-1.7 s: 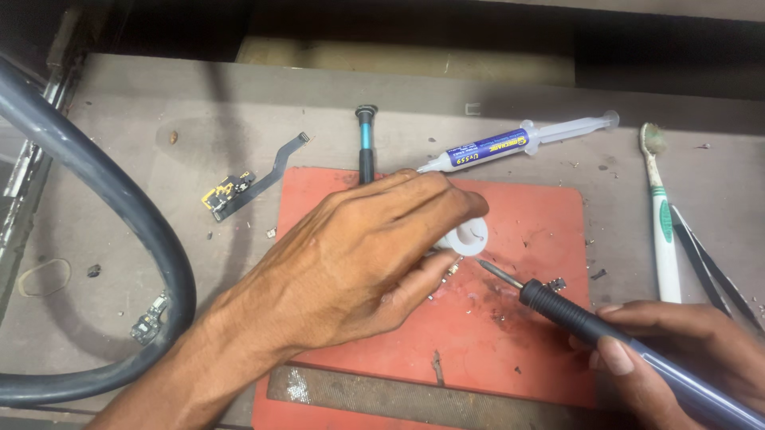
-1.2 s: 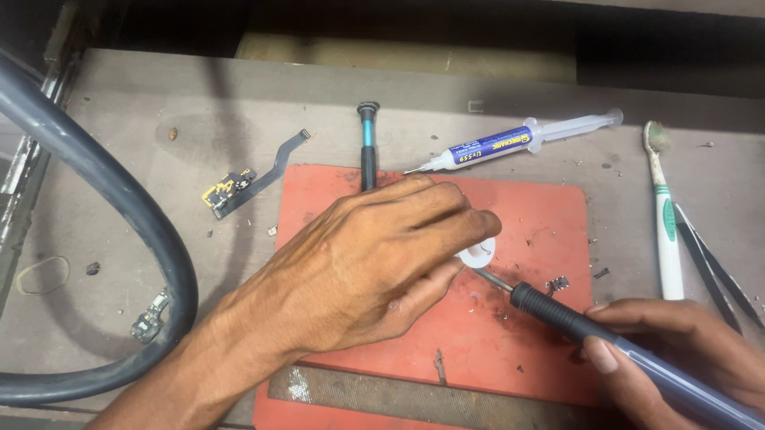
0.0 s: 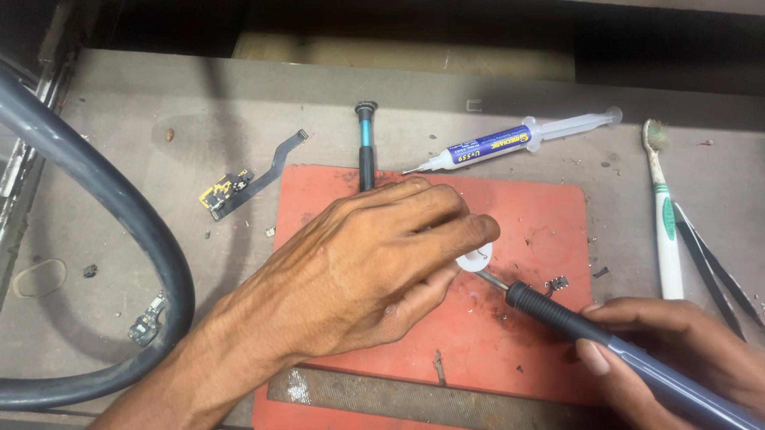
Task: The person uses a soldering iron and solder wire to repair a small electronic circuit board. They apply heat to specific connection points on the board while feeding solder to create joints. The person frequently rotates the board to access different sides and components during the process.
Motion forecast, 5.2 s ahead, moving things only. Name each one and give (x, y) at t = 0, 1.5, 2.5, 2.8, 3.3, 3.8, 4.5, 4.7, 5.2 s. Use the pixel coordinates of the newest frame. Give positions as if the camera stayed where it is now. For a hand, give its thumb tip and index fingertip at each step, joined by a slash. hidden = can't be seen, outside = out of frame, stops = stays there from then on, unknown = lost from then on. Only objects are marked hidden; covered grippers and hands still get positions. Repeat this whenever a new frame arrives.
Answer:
white solder wire spool: (470, 253) (464, 248) (464, 247) (465, 245) (460, 238) (430, 207) (419, 200) stops
small black circuit board with gold pads: (448, 267) (448, 267) (448, 267) (448, 267) (448, 267) (448, 267) (444, 254) stops
left hand: (445, 271)/(479, 237) (439, 273)/(476, 229) (440, 272)/(474, 229) (441, 270)/(477, 226) (437, 262)/(473, 214) (419, 229)/(448, 180) (437, 281)/(415, 256) (439, 280)/(417, 238) (439, 282)/(431, 246)
right hand: (588, 340)/(600, 320) (577, 342)/(589, 319) (574, 343)/(588, 320) (582, 339)/(594, 315) (569, 344)/(585, 320) (591, 338)/(603, 317) (585, 334)/(592, 310) (586, 325)/(597, 305) (596, 339)/(606, 318)

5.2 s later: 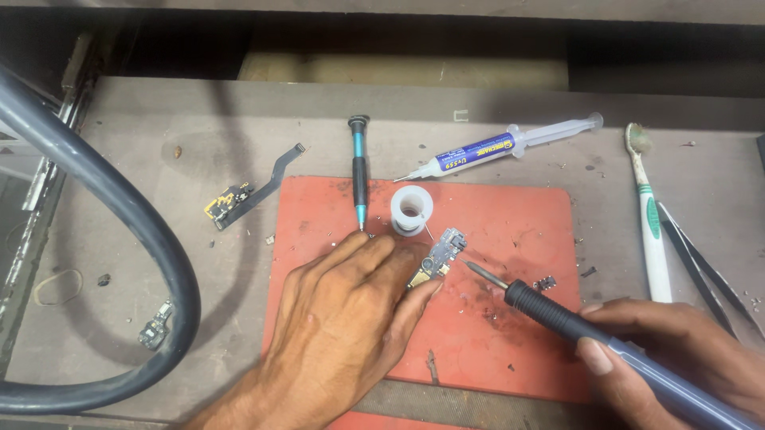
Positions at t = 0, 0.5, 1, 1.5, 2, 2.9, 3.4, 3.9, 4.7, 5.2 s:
blue and black soldering iron: (601, 339) (599, 338) (602, 342) (614, 351) (634, 354) (648, 378) (645, 377) (646, 378) (640, 381) (639, 386)
small black circuit board with gold pads: (436, 260) (439, 261) (445, 264) (450, 271) (449, 271) (473, 263) (476, 266) (479, 272) stops
left hand: (430, 290)/(421, 255) (437, 289)/(426, 255) (432, 291)/(427, 258) (439, 288)/(428, 265) (438, 293)/(429, 266) (457, 302)/(459, 285) stops
right hand: (591, 344)/(601, 323) (587, 341)/(596, 319) (589, 345)/(600, 321) (610, 348)/(622, 328) (651, 350)/(658, 324) (688, 393)/(678, 357) (688, 391)/(677, 356) (692, 390)/(681, 355) (672, 398)/(665, 360) (676, 406)/(667, 369)

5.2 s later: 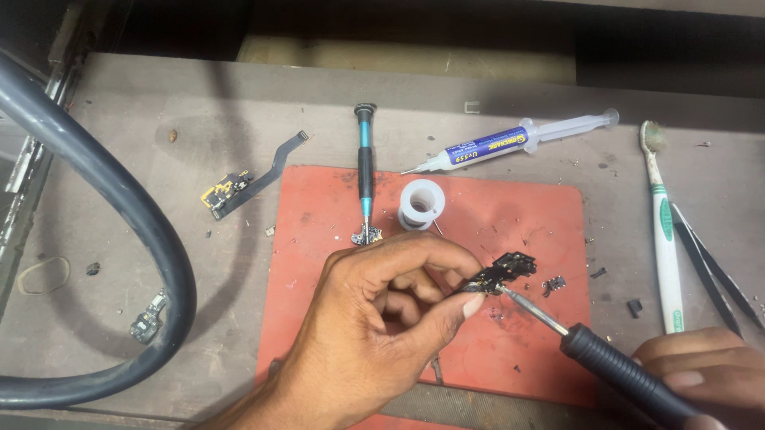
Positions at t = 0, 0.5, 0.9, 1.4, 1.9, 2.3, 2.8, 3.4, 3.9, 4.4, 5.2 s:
blue and black soldering iron: (647, 389) (654, 385) (650, 384) (648, 382) (649, 384) (642, 386) (632, 388) (631, 389) (631, 384) (655, 378) (656, 403)
small black circuit board with gold pads: (496, 275) (494, 269) (496, 270) (494, 271) (495, 269) (492, 268) (485, 261) (486, 262) (486, 263) (488, 271) (490, 321)
left hand: (472, 304)/(479, 283) (469, 302)/(475, 280) (471, 305)/(481, 284) (467, 305)/(479, 284) (468, 305)/(477, 284) (467, 306)/(475, 285) (467, 301)/(472, 284) (467, 305)/(474, 287) (466, 301)/(471, 286) (462, 295)/(465, 283) (468, 326)/(479, 299)
right hand: (683, 411)/(677, 374) (699, 395)/(689, 366) (684, 393)/(671, 366) (688, 396)/(669, 360) (690, 401)/(678, 362) (663, 381)/(675, 365) (638, 392)/(672, 374) (632, 393)/(665, 374) (638, 383)/(655, 364) (693, 400)/(692, 363) (672, 389)/(672, 392)

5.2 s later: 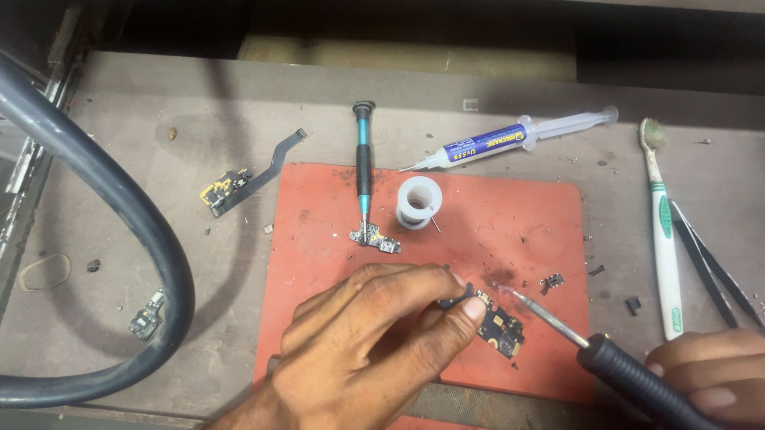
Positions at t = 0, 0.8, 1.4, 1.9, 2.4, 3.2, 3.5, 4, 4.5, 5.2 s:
blue and black soldering iron: (656, 400) (632, 404) (630, 402) (625, 404) (622, 403) (614, 401) stops
left hand: (463, 325)/(473, 298) (460, 325)/(475, 304) (453, 324)/(470, 296) (448, 325)/(470, 293) (450, 323)/(467, 295) (448, 321)/(465, 293) (442, 316)/(463, 292) (444, 322)/(461, 294) (447, 323)/(465, 295) (454, 319)/(465, 297)
right hand: (672, 386)/(672, 389) (657, 394)/(671, 396) (641, 385)/(682, 404) (637, 379)/(670, 405) (628, 396)/(668, 399) (630, 406)/(653, 399) (631, 406)/(657, 400) (627, 408)/(655, 400) (629, 408)/(657, 399) (638, 400)/(668, 398)

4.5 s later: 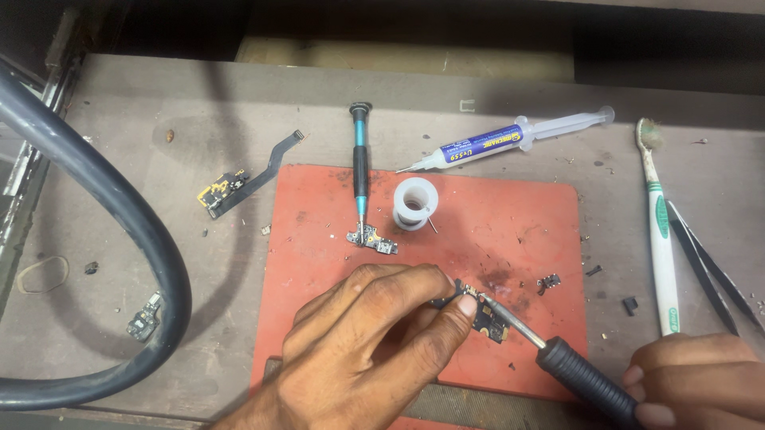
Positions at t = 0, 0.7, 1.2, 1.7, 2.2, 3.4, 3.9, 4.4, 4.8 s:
left hand: (446, 322)/(463, 293) (453, 318)/(463, 295) (453, 323)/(464, 298) (450, 331)/(466, 298) (426, 310)/(449, 299) (445, 316)/(445, 304) stops
right hand: (631, 408)/(659, 399) (640, 400)/(670, 398) (644, 408)/(666, 397) (656, 407)/(671, 399) (640, 363)/(649, 379) (649, 407)/(672, 402) (648, 373)/(651, 367) (639, 420)/(663, 406) (659, 403)/(672, 397)

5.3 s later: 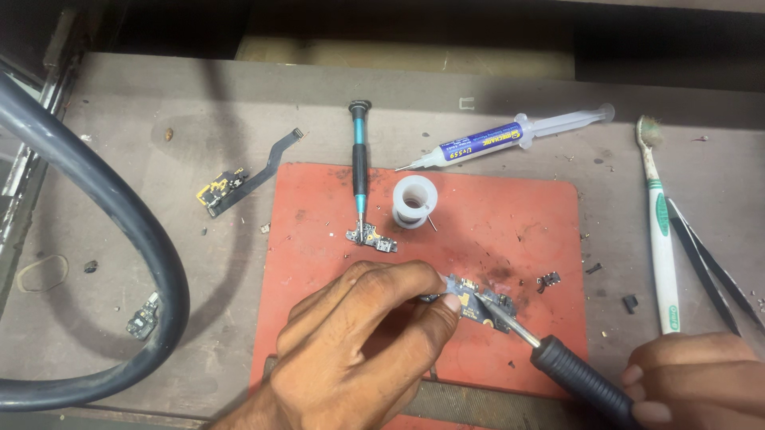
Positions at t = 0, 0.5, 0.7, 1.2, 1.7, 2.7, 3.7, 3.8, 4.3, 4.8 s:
blue and black soldering iron: (611, 400) (640, 370) (663, 347) (669, 353) (652, 368) (630, 346) (624, 349) (623, 348) (616, 347) (614, 349)
white solder wire spool: (412, 202) (412, 202) (412, 202) (412, 202) (412, 202) (422, 203) (464, 254) (466, 260) (473, 268) (470, 267)
small black circuit board with gold pads: (475, 302) (487, 301) (494, 287) (478, 270) (463, 264) (448, 291) (448, 291) (448, 291) hidden hidden
left hand: (439, 300)/(436, 299) (426, 328)/(441, 302) (445, 299)/(443, 283) (446, 286)/(449, 262) (434, 282)/(439, 268) (421, 233)/(430, 168) (452, 275)/(471, 230) (456, 276)/(481, 234) (456, 289)/(480, 252) (450, 291)/(479, 252)
right hand: (638, 401)/(665, 400) (652, 387)/(679, 358) (703, 366)/(697, 348) (749, 381)/(719, 343) (721, 377)/(693, 351) (644, 333)/(616, 325) (586, 344)/(603, 318) (584, 342)/(601, 314) (580, 342)/(593, 317) (577, 344)/(590, 317)

